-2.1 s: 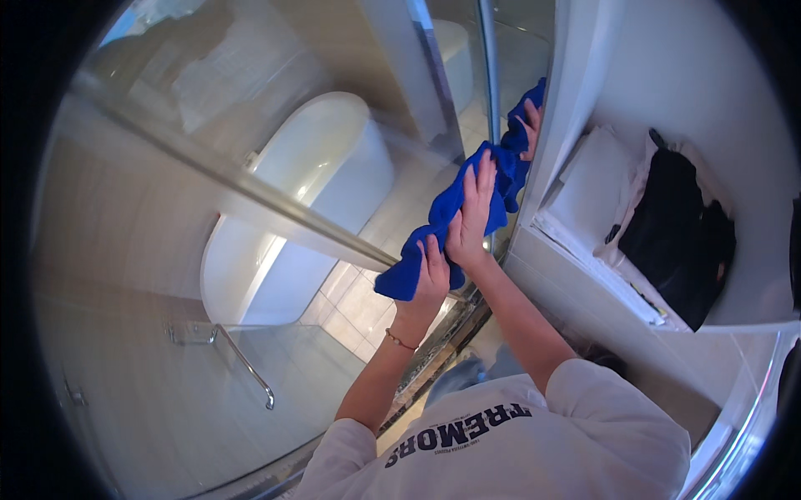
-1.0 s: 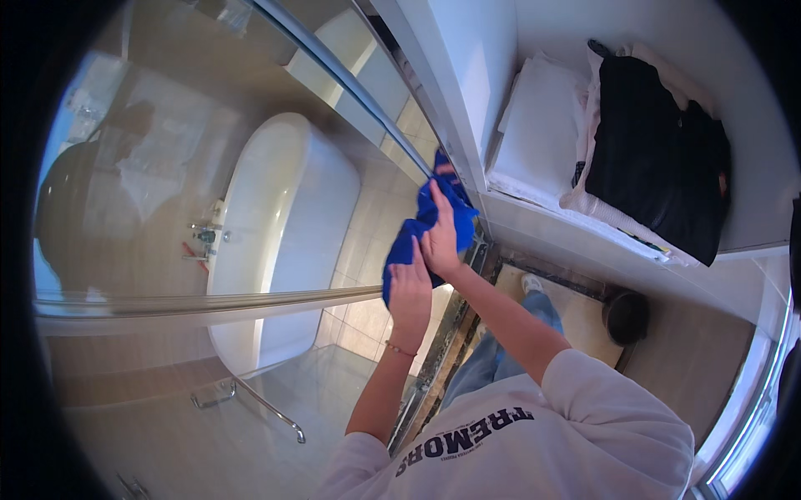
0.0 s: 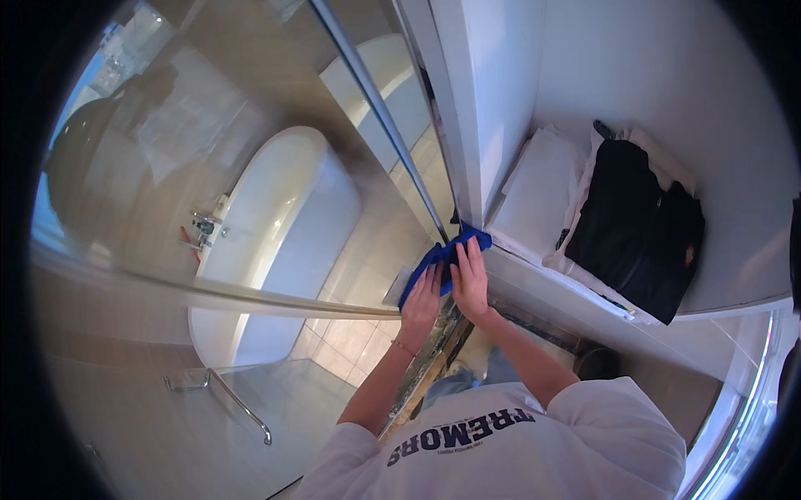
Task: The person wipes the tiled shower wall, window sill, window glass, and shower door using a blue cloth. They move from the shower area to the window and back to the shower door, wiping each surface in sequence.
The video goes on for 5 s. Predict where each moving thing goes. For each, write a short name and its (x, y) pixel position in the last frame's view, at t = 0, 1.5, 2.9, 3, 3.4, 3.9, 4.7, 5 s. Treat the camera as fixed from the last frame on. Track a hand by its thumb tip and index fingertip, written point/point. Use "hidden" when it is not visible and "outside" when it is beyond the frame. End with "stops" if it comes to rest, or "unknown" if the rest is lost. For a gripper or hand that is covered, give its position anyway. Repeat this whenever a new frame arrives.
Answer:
blue cleaning cloth: (446, 259) (376, 259) (313, 254) (292, 246) (402, 274) (413, 245) (405, 282) (362, 327)
left hand: (435, 290)/(438, 265) (370, 269)/(350, 264) (340, 276)/(288, 257) (327, 271)/(279, 245) (403, 302)/(386, 281) (393, 290)/(373, 244) (333, 355)/(379, 307) (319, 347)/(379, 318)
right hand: (454, 265)/(459, 245) (381, 258)/(372, 221) (306, 275)/(282, 223) (269, 270)/(242, 200) (392, 296)/(392, 270) (452, 274)/(424, 209) (458, 329)/(486, 306) (338, 400)/(350, 399)

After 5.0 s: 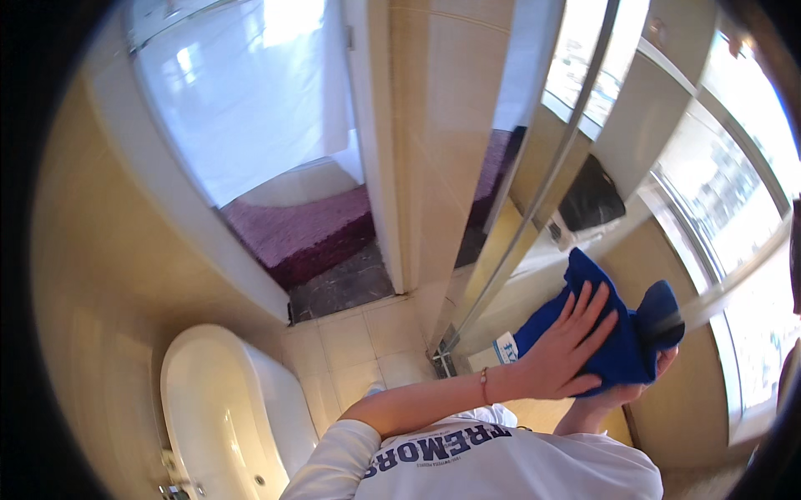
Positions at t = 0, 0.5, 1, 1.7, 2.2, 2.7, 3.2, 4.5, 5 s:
blue cleaning cloth: (603, 335) (545, 230) (471, 271) (491, 279) (635, 235) (505, 345) (536, 311) (602, 220) (529, 202)
left hand: (600, 384)/(611, 311) (532, 199)/(525, 116) (481, 269)/(473, 224) (488, 275)/(497, 238) (652, 202)/(666, 127) (492, 347)/(514, 326) (542, 305)/(552, 259) (625, 198)/(631, 139) (538, 185)/(519, 111)
right hand: (649, 363)/(654, 346) (620, 235)/(635, 218) (470, 281)/(497, 256) (483, 292)/(501, 263) (688, 219)/(742, 181) (504, 366)/(517, 343) (554, 328)/(567, 296) (616, 209)/(640, 154) (574, 203)/(579, 158)

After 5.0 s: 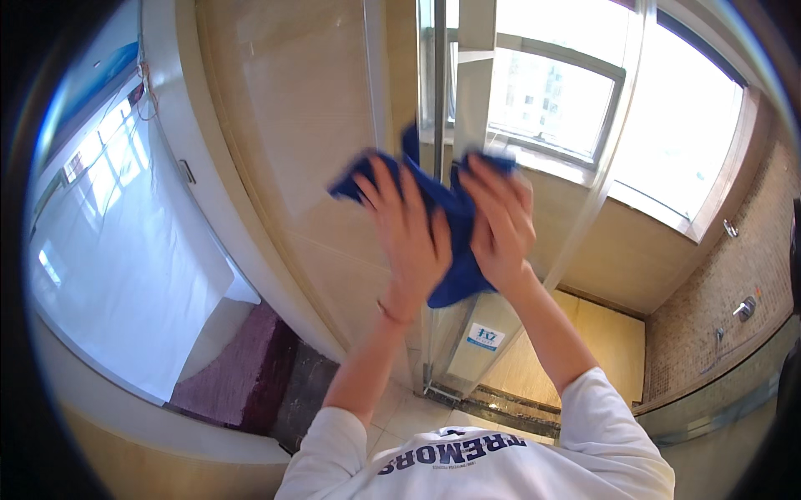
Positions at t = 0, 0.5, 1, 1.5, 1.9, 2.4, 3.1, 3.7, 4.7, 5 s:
blue cleaning cloth: (448, 222) (411, 307) (383, 185) (412, 303) (412, 303) (356, 183) (293, 143) (267, 140) (359, 246) (378, 317)
left hand: (442, 206)/(403, 163) (414, 316)/(397, 293) (401, 158)/(380, 115) (414, 310)/(419, 286) (404, 312)/(406, 288) (368, 185)/(355, 141) (300, 128)/(282, 95) (274, 120)/(252, 91) (355, 249)/(353, 221) (359, 319)/(372, 310)
right hand: (477, 202)/(467, 172) (418, 314)/(413, 296) (388, 134)/(389, 89) (425, 312)/(443, 295) (432, 316)/(454, 302) (380, 150)/(378, 104) (311, 123)/(302, 84) (281, 115)/(268, 86) (381, 243)/(400, 233) (389, 325)/(394, 313)

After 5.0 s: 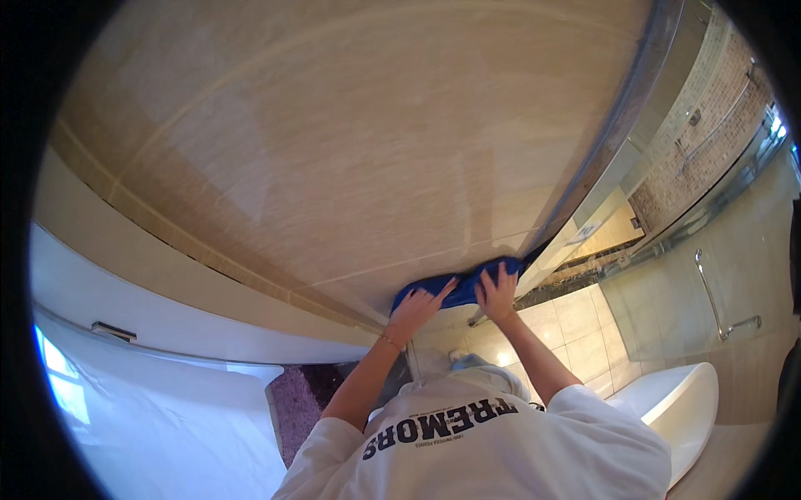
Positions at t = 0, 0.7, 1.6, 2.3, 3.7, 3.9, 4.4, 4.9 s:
blue cleaning cloth: (461, 285) (402, 276) (344, 333) (282, 326) (231, 329) (282, 331) (271, 329) (373, 369)
left hand: (440, 301)/(450, 282) (402, 287)/(386, 267) (350, 344)/(324, 336) (287, 323)/(264, 311) (228, 322)/(213, 326) (268, 319)/(248, 318) (263, 324)/(250, 326) (362, 370)/(366, 362)
right hand: (476, 283)/(478, 268) (404, 281)/(395, 271) (360, 335)/(347, 316) (295, 329)/(270, 317) (234, 352)/(203, 345) (297, 346)/(268, 339) (278, 352)/(247, 345) (356, 372)/(336, 375)

